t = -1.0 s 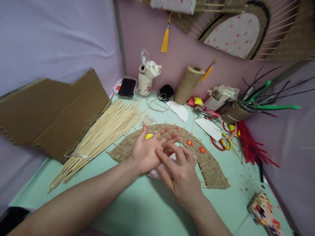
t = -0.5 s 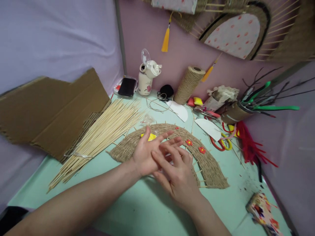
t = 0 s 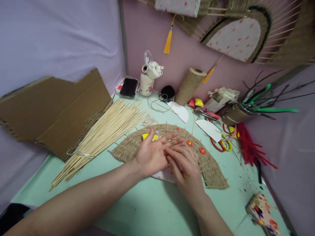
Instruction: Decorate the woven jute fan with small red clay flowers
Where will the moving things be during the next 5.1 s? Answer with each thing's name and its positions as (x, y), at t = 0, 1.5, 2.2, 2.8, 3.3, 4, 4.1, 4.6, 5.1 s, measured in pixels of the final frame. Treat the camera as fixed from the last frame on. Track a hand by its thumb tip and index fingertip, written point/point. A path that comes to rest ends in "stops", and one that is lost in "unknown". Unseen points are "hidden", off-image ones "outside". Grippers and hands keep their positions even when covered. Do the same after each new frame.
red clay lump: hidden (176, 154) (173, 167) (175, 167) (172, 169) (166, 172) stops
left hand: (155, 126)/(177, 134) (182, 151)/(176, 149) (180, 146)/(177, 146) (178, 143)/(172, 145) (177, 146)/(174, 143) (169, 141)/(177, 140) (164, 134)/(177, 137) (157, 128)/(177, 132) (156, 128)/(175, 131)
right hand: (170, 157)/(165, 150) (180, 152)/(178, 153) (179, 167)/(177, 171) (179, 167)/(174, 169) (178, 167)/(172, 168) (187, 155)/(182, 153) (188, 156)/(184, 149) (154, 178)/(154, 152) (154, 174)/(157, 147)

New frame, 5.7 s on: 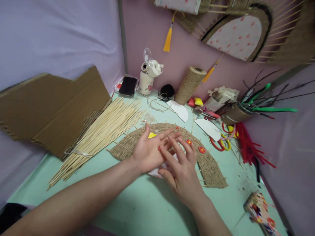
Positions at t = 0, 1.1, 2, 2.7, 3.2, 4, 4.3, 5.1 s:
small red clay petal: (159, 149) hidden (186, 128) (177, 128) stops
left hand: (151, 124)/(175, 130) (151, 124)/(177, 132) (157, 129)/(177, 137) (159, 130)/(174, 138) (160, 130)/(175, 138) stops
right hand: (156, 170)/(157, 147) (160, 167)/(158, 150) (188, 129)/(186, 130) (180, 127)/(177, 129) (179, 127)/(176, 129) (179, 128)/(176, 130) (179, 130)/(175, 130) (179, 134)/(176, 129)

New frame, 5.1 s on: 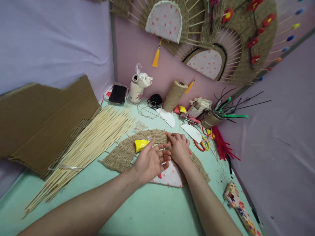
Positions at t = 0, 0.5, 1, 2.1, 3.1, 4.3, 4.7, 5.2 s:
red clay lump: (160, 176) (160, 176) (160, 176) (160, 176) (163, 172) (174, 158) (172, 160) hidden
left hand: (155, 138)/(168, 145) (155, 138)/(167, 145) (156, 139)/(168, 145) (156, 139)/(167, 145) (162, 144)/(164, 148) (174, 162)/(172, 159) (171, 163)/(172, 163) (169, 175)/(165, 175)
right hand: (170, 140)/(166, 135) (171, 140)/(168, 135) (173, 138)/(167, 136) (170, 140)/(167, 135) (163, 176)/(162, 176) (176, 162)/(174, 164) (178, 164)/(180, 163) (180, 157)/(177, 158)

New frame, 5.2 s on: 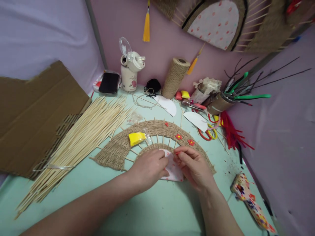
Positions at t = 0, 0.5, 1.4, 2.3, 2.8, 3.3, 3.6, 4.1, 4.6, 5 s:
small red clay petal: (176, 154) (178, 152) hidden hidden hidden hidden hidden hidden hidden (178, 136)
left hand: (167, 169)/(163, 169) (169, 165)/(168, 170) (144, 130)/(163, 133) (136, 125)/(160, 129) (135, 125)/(159, 128) (139, 126)/(162, 130) (142, 129)/(165, 132) (141, 128)/(163, 131) (142, 129)/(164, 132) (144, 128)/(166, 134)
right hand: (178, 152)/(176, 152) (180, 150)/(178, 150) (159, 162)/(151, 159) (147, 180)/(145, 153) (148, 177)/(146, 150) (147, 180)/(146, 149) (146, 179)/(147, 147) (148, 180)/(145, 153) (157, 160)/(150, 157) (182, 136)/(179, 135)

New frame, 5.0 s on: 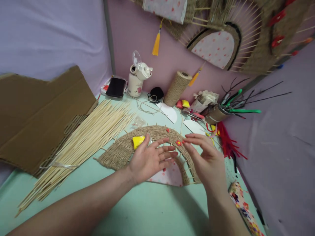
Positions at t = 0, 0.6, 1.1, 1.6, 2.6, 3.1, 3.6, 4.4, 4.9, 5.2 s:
red clay lump: (164, 170) hidden hidden hidden hidden hidden (166, 170) (176, 156) (173, 154) (173, 154)
small red clay petal: (183, 142) (170, 130) stops
left hand: (149, 133)/(169, 139) (153, 135)/(169, 143) (154, 136)/(170, 144) (155, 136)/(170, 144) (155, 136)/(170, 145) (158, 138)/(169, 144) (160, 143)/(162, 145) (174, 157)/(170, 151) (172, 154)/(168, 148) (172, 156)/(168, 148)
right hand: (184, 142)/(181, 141) (173, 129)/(170, 130) (172, 129)/(169, 130) (172, 129)/(169, 130) (174, 132)/(169, 131) (178, 135)/(174, 133) (165, 174)/(164, 170) (175, 156)/(173, 151) (174, 156)/(170, 155) (173, 157)/(170, 158)

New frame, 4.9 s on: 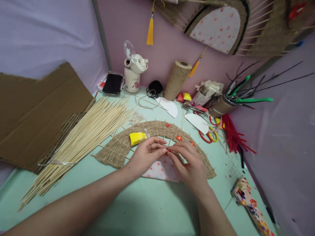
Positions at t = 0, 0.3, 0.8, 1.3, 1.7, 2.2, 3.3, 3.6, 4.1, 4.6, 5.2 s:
red clay lump: (167, 150) (167, 150) (180, 151) (160, 165) (159, 165) hidden hidden hidden hidden hidden hidden
small red clay petal: hidden hidden (162, 147) (158, 148) (155, 148) (151, 149) (148, 153) (147, 154) hidden hidden (144, 156)
left hand: (169, 149)/(165, 144) (169, 151)/(165, 143) (167, 149)/(166, 144) (163, 144)/(162, 143) (155, 143)/(155, 144) (155, 137)/(161, 135) (147, 130)/(165, 132) (149, 131)/(166, 133) (141, 127)/(160, 127) (140, 126)/(160, 127) (138, 125)/(159, 127)
right hand: (171, 152)/(167, 151) (170, 153)/(167, 154) (178, 154)/(178, 157) (164, 166)/(161, 168) (167, 167)/(162, 172) (166, 166)/(156, 166) (146, 170)/(151, 145) (148, 180)/(151, 146) (142, 185)/(144, 155) (140, 180)/(144, 151) (142, 178)/(143, 153)

